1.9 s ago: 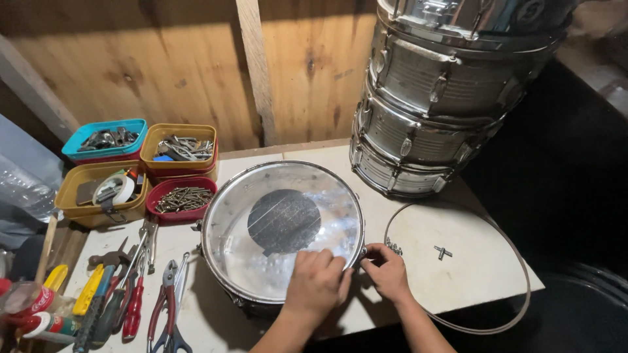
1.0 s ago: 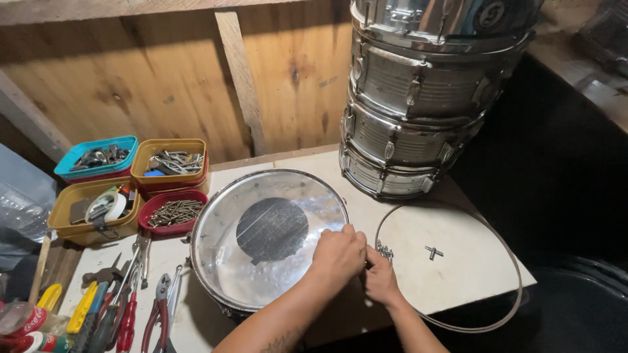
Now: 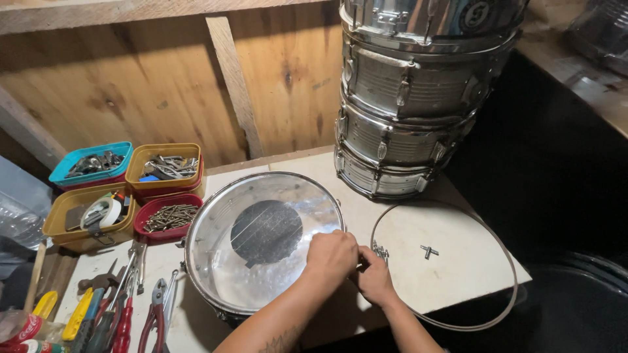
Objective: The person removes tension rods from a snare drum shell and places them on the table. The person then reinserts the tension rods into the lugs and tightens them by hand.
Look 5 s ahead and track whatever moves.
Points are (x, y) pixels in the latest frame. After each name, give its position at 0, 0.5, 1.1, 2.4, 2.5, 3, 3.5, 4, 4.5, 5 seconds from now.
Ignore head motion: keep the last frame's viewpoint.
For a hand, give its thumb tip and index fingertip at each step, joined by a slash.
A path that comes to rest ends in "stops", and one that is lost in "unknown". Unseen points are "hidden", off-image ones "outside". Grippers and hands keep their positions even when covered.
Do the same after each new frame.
left hand: (347, 248)/(346, 248) (347, 250)/(345, 250) (346, 251)/(345, 252) (356, 248)/(355, 246) (358, 252)/(358, 249) (353, 247)/(352, 243) (353, 246)/(353, 242) (351, 248)/(351, 243) (348, 257)/(349, 259) (355, 254)/(359, 258)
right hand: (346, 269)/(348, 255) (346, 269)/(345, 253) (349, 267)/(347, 254) (349, 266)/(347, 244) (356, 267)/(348, 251) (347, 269)/(347, 265) (356, 265)/(349, 259) (348, 267)/(349, 265) (350, 265)/(350, 259) (365, 264)/(361, 267)

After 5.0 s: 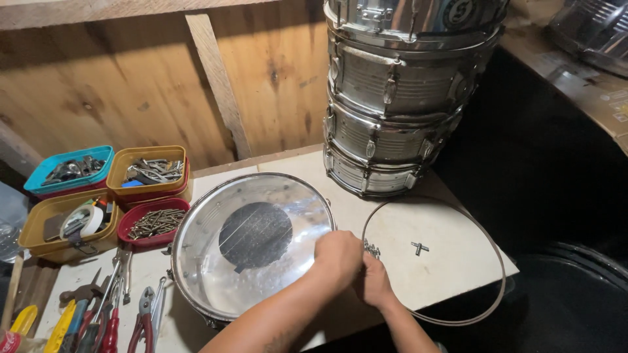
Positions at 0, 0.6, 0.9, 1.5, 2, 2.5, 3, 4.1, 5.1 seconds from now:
metal tension rod: (352, 262) (348, 258) (350, 265) (385, 260) stops
metal tension rod: hidden hidden hidden hidden (293, 314) (320, 284) (343, 260) hidden (354, 275)
left hand: (346, 254)/(350, 258) (340, 246)/(334, 239) (345, 263)/(343, 248) (296, 279)/(292, 264) (226, 325)/(210, 308) (263, 314)/(235, 312) (303, 304)/(281, 322) (343, 274)/(341, 276) (341, 280)/(340, 272)
right hand: (356, 264)/(353, 267) (351, 258)/(348, 252) (353, 270)/(352, 268) (383, 264)/(392, 269) (323, 317)/(326, 311) (321, 293)/(321, 281) (342, 266)/(340, 264) (342, 274)/(341, 277) (347, 282)/(343, 274)

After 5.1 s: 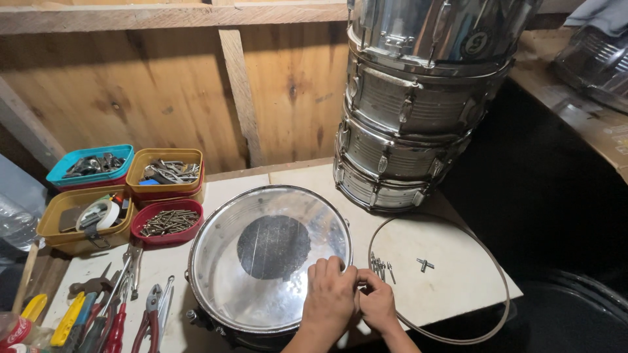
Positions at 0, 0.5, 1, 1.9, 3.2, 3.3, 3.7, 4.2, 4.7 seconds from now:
left hand: (351, 288)/(350, 280) (350, 282)/(350, 280) (352, 282)/(348, 279) (353, 277)/(352, 278) (362, 272)/(351, 266) (358, 273)/(353, 268) (353, 272)/(351, 276) stops
right hand: (353, 292)/(350, 284) (349, 285)/(349, 282) (349, 284)/(348, 283) (354, 290)/(354, 280) (351, 291)/(362, 299) (351, 294)/(356, 297) (353, 290)/(358, 291) (351, 289)/(351, 283) (352, 292)/(351, 280)

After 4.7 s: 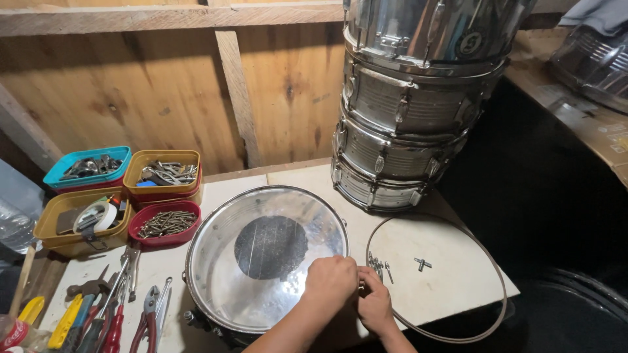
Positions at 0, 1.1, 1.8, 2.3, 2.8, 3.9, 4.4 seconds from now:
metal tension rod: (361, 285) (361, 287) (360, 285) (360, 286) hidden (398, 287) (395, 269)
left hand: (347, 273)/(346, 273) (351, 273)/(348, 272) (348, 274)/(346, 278) (354, 268)/(346, 274) (352, 277)/(352, 281) (342, 270)/(332, 253) (291, 286)/(282, 268)
right hand: (350, 293)/(348, 280) (349, 291)/(347, 277) (348, 291)/(350, 283) (348, 290)/(353, 290) (349, 290)/(346, 275) (396, 290)/(401, 297) (396, 275)/(398, 280)

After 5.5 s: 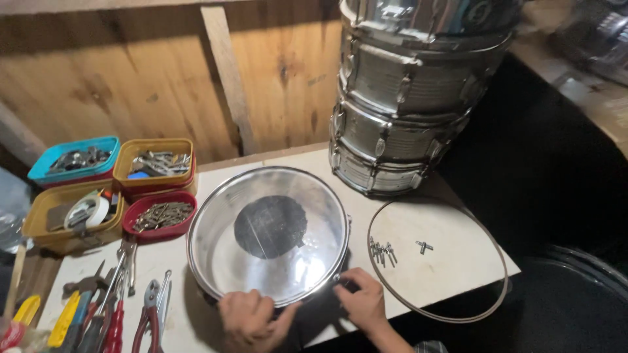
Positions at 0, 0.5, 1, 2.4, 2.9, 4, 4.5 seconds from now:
metal tension rod: (337, 277) (350, 268) (361, 278) stops
left hand: (300, 299)/(267, 314) (323, 295)/(294, 308) (354, 267)/(350, 263) (352, 270)/(348, 263) (351, 261)/(345, 263) (355, 262)/(347, 263) (357, 259)/(345, 264)
right hand: (337, 286)/(337, 280) (347, 276)/(351, 265) (352, 276)/(349, 276) (352, 272)/(346, 270) (351, 279)/(349, 270) (348, 274)/(348, 268) (357, 278)/(352, 274)

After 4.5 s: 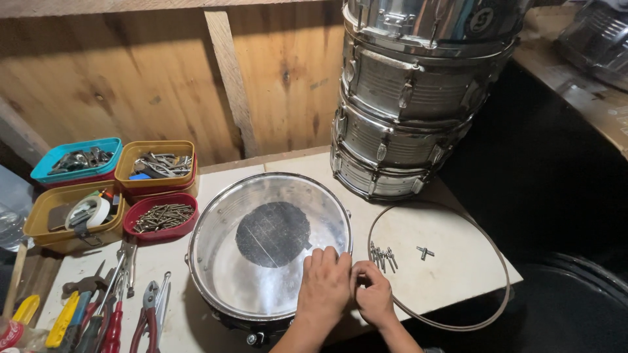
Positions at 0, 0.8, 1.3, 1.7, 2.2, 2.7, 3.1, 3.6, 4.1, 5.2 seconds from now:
left hand: (357, 265)/(344, 270) (352, 267)/(345, 270) (352, 267)/(345, 269) (349, 269)/(346, 272) (360, 260)/(346, 266) (354, 263)/(345, 267) (354, 266)/(346, 266) (354, 265)/(347, 269) (355, 264)/(346, 268) (357, 270)/(357, 275)

